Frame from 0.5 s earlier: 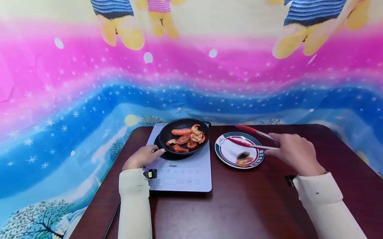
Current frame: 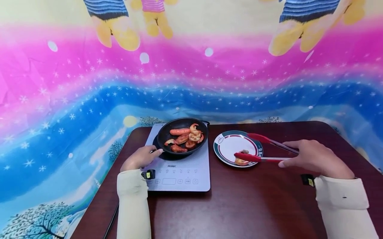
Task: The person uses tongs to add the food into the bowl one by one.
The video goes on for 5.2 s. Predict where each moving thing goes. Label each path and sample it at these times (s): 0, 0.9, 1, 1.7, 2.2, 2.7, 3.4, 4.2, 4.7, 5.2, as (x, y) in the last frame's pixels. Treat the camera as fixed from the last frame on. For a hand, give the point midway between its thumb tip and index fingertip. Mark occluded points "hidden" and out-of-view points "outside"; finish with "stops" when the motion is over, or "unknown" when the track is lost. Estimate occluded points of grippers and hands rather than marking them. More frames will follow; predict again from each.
red-tipped metal tongs: (264, 149) (263, 150) (262, 149) (255, 149) (265, 145) (256, 149) (252, 150) (251, 149) (239, 132) (195, 129)
dark-shelled mussel: (243, 153) (243, 153) (243, 153) (243, 153) (243, 153) (243, 153) (233, 146) (232, 145) (221, 126) (180, 126)
right hand: (283, 154) (279, 157) (276, 158) (269, 155) (278, 150) (269, 153) (264, 154) (262, 154) (250, 138) (206, 134)

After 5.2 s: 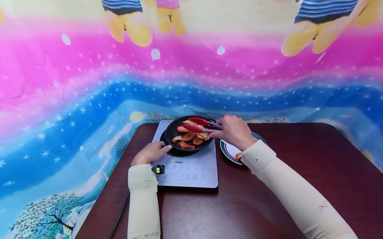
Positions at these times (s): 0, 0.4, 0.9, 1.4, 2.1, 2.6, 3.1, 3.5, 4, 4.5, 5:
red-tipped metal tongs: (205, 127) (193, 131) (193, 131) (209, 131) (251, 138) (264, 149) (266, 153) (264, 151) (266, 154) stops
dark-shelled mussel: (190, 123) (179, 129) (182, 134) stops
pale orange shrimp: (239, 156) (239, 156) (239, 156) (239, 156) (239, 156) (239, 156) (239, 156) (239, 156) (239, 156) (249, 152) (248, 152)
right hand: (216, 132) (203, 137) (202, 137) (221, 137) (264, 146) (278, 155) (279, 158) (277, 157) (279, 160) (279, 164) (278, 165)

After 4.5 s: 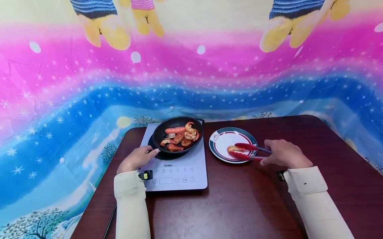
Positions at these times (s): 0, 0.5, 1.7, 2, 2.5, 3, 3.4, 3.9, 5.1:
red-tipped metal tongs: (252, 152) (251, 153) (232, 128) (210, 123) (192, 133) (190, 135) (193, 132) (222, 132) (259, 152)
pale orange shrimp: (234, 149) (234, 150) (209, 123) (188, 120) (172, 134) (172, 137) stops
right hand: (265, 160) (264, 160) (244, 135) (222, 128) (203, 135) (201, 138) (203, 134) (234, 141) (272, 159)

